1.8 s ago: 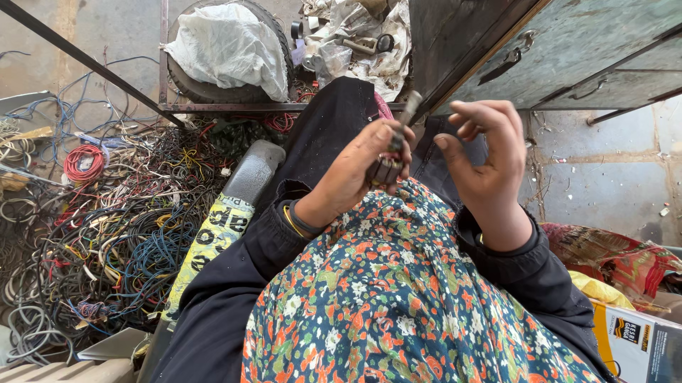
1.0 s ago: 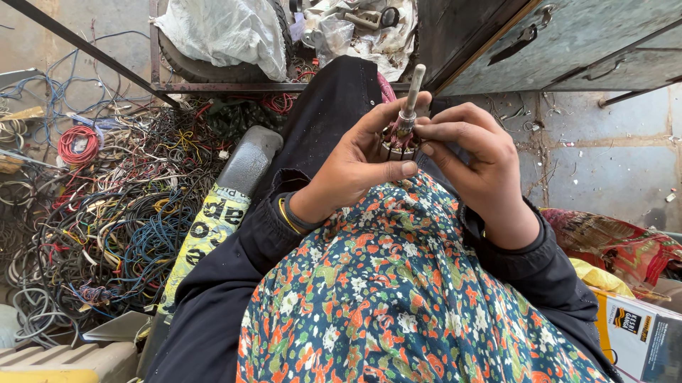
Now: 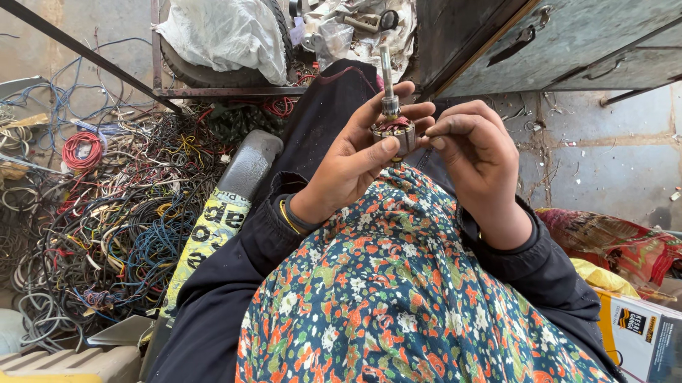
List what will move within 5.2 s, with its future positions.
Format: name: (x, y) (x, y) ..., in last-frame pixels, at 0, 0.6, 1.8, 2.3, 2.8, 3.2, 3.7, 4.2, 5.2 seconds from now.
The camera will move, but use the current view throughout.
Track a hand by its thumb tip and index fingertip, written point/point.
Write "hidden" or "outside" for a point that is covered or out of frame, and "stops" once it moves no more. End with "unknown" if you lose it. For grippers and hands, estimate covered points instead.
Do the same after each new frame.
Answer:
motor armature with copper windings: (393, 128) (394, 128) (369, 99) (357, 84) (350, 90) (344, 90) (341, 90) (343, 83) (348, 83)
left hand: (391, 140)/(405, 86) (398, 146)/(406, 93) (349, 93)/(379, 79) (369, 107)/(365, 68) (355, 97)/(354, 79) (340, 83)/(352, 81) (329, 75)/(349, 79) (347, 90)/(353, 77) (353, 89)/(359, 78)
right hand: (436, 137)/(434, 132) (408, 157)/(413, 137) (460, 89)/(475, 62) outside outside outside outside outside outside

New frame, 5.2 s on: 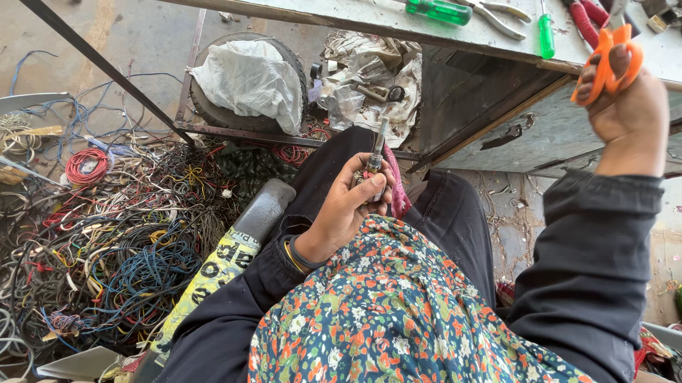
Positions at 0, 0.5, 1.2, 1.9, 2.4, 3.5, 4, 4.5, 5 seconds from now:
motor armature with copper windings: (372, 170) (376, 179) (371, 196) (376, 221) (384, 220) (372, 222) (375, 223) (379, 233) (372, 250)
orange-handled scissors: (616, 26) (568, 147) (512, 253) (471, 267) (469, 267) (469, 273) (471, 272) (473, 272) (466, 290)
left hand: (377, 177)/(382, 167) (380, 182)/(386, 163) (343, 188)/(373, 176) (349, 207)/(377, 203) (355, 215)/(380, 204) (346, 185)/(388, 217) (352, 185)/(392, 223) (351, 200)/(392, 226) (353, 224)/(381, 241)
right hand: (628, 45)/(600, 58) (533, 195)/(545, 179) (507, 278)/(528, 266) (493, 292)/(499, 270) (490, 293)/(497, 269) (495, 301)/(500, 277) (497, 301)/(504, 277) (500, 300)/(507, 280) (499, 318)/(501, 293)

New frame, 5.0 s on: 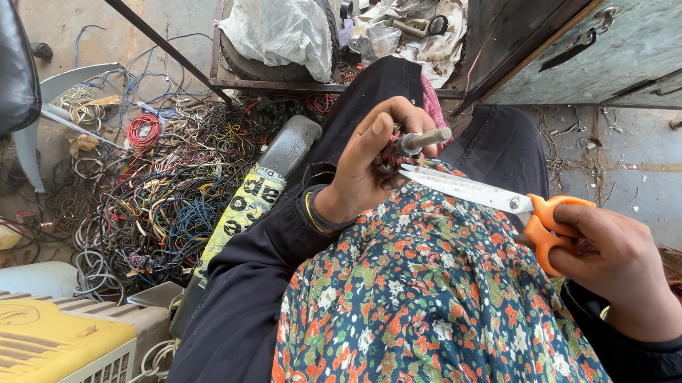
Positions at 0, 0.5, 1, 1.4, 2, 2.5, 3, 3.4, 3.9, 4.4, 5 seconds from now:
motor armature with copper windings: (400, 147) (399, 153) (397, 147) (385, 134) (377, 151) (371, 152) (368, 157) (369, 163) (376, 145) (387, 148) (392, 158)
orange-handled scissors: (515, 203) (509, 209) (517, 203) (523, 192) (519, 204) (521, 205) (517, 206) (516, 211) (521, 201) (527, 194) (510, 206)
left hand: (376, 114)/(411, 141) (379, 136)/(403, 140) (378, 107)/(418, 137) (362, 89)/(400, 127) (364, 111)/(422, 136) (364, 119)/(423, 133) (366, 129)/(447, 119) (362, 135)/(448, 133) (363, 107)/(438, 113) (381, 113)/(441, 121) (393, 126)/(447, 127)
right hand: (557, 241)/(558, 213) (551, 250)/(552, 221) (550, 239)/(563, 212) (555, 229)/(568, 203) (559, 246)/(572, 215) (560, 247)/(576, 222) (559, 244)/(569, 220) (559, 249)/(567, 220) (565, 237)/(575, 220) (565, 236)/(577, 211) (546, 256)/(550, 227)

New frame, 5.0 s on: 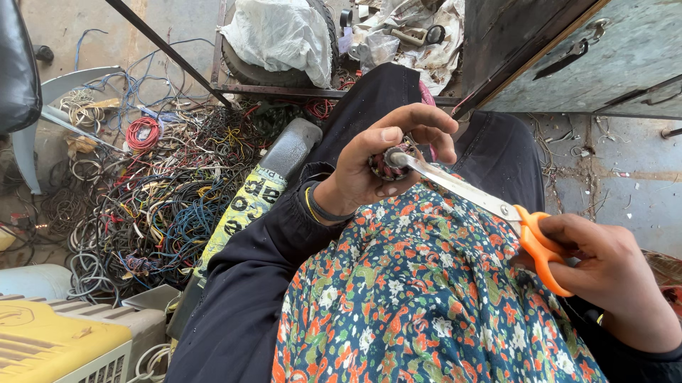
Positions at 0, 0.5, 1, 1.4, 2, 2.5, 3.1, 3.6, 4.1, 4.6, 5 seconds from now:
motor armature with copper windings: (392, 160) (384, 142) (368, 120) (369, 115) (405, 84) (406, 98) (399, 100) (392, 83) (387, 83) (397, 83) (402, 92)
orange-handled scissors: (504, 210) (503, 202) (523, 196) (530, 190) (527, 189) (529, 196) (521, 198) (494, 204) (480, 202) (506, 196) (521, 197)
left hand: (395, 128)/(446, 130) (370, 110)/(436, 125) (353, 82)/(421, 79) (361, 89)/(427, 67) (381, 92)/(396, 49) (422, 135)/(406, 70) (416, 126)/(412, 77) (365, 77)/(415, 74) (361, 74)/(402, 92) (407, 116)/(384, 44) (383, 114)/(400, 72)
right hand: (539, 259)/(543, 230) (541, 252)/(543, 223) (544, 246)/(553, 218) (538, 243)/(556, 216) (538, 239)/(552, 218) (537, 248)/(539, 228) (536, 264)/(533, 237) (520, 261)/(506, 238) (515, 254)/(485, 233) (523, 264)/(517, 227) (534, 247)/(552, 217)

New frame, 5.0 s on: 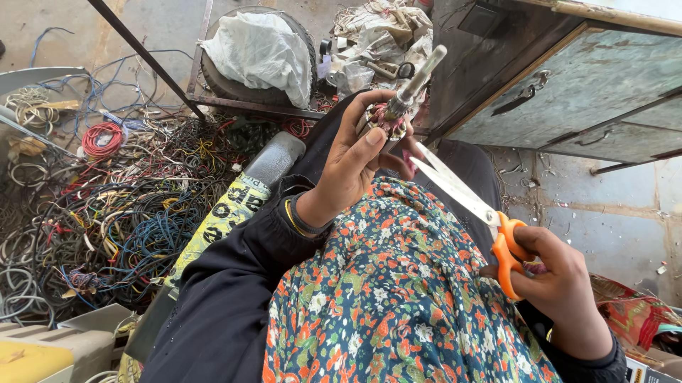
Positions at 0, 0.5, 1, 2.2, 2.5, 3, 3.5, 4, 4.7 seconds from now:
motor armature with copper windings: (392, 114) (395, 131) (396, 136) (387, 137) (393, 132) (406, 142) (404, 141) (396, 138) (413, 144)
orange-handled scissors: (489, 216) (481, 217) (485, 218) (453, 221) (470, 217) (471, 229) (460, 230) (454, 219) (458, 231)
left hand: (374, 133)/(390, 96) (372, 131)/(399, 114) (383, 138)/(403, 121) (355, 113)/(395, 125) (364, 114)/(396, 119) (388, 151)/(403, 123) (385, 141)/(402, 126) (373, 115)/(405, 126) (407, 156)/(410, 130)
right hand: (500, 262)/(515, 235) (504, 265)/(518, 233) (510, 266)/(524, 232) (453, 274)/(471, 245) (493, 266)/(508, 237) (473, 281)/(503, 255) (454, 286)/(485, 262) (451, 268)/(471, 245) (466, 292)/(477, 268)

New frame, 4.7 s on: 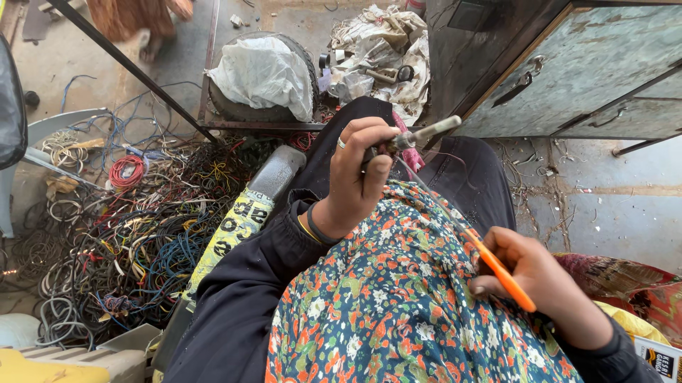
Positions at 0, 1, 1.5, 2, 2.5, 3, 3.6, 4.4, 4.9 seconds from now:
motor armature with copper windings: (394, 145) (396, 149) (397, 161) (394, 162) (398, 159) (393, 177) (399, 187) (394, 160) (394, 163)
orange-handled scissors: (460, 227) (468, 210) (473, 228) (472, 230) (483, 228) (490, 223) (493, 223) (489, 223) (489, 217)
left hand: (389, 156)/(391, 131) (368, 137)/(399, 137) (390, 184)/(403, 139) (422, 197)/(416, 143) (423, 189)/(415, 132) (408, 214)/(417, 188) (388, 222)/(421, 199) (411, 177)/(406, 158) (414, 200)/(416, 161)
right hand: (473, 288)/(484, 263) (460, 249)/(494, 228) (487, 288)/(494, 257) (495, 290)/(495, 264) (488, 269)/(507, 259) (517, 255)/(527, 235) (528, 252)/(530, 235) (504, 261)/(522, 248) (494, 240)/(517, 229)

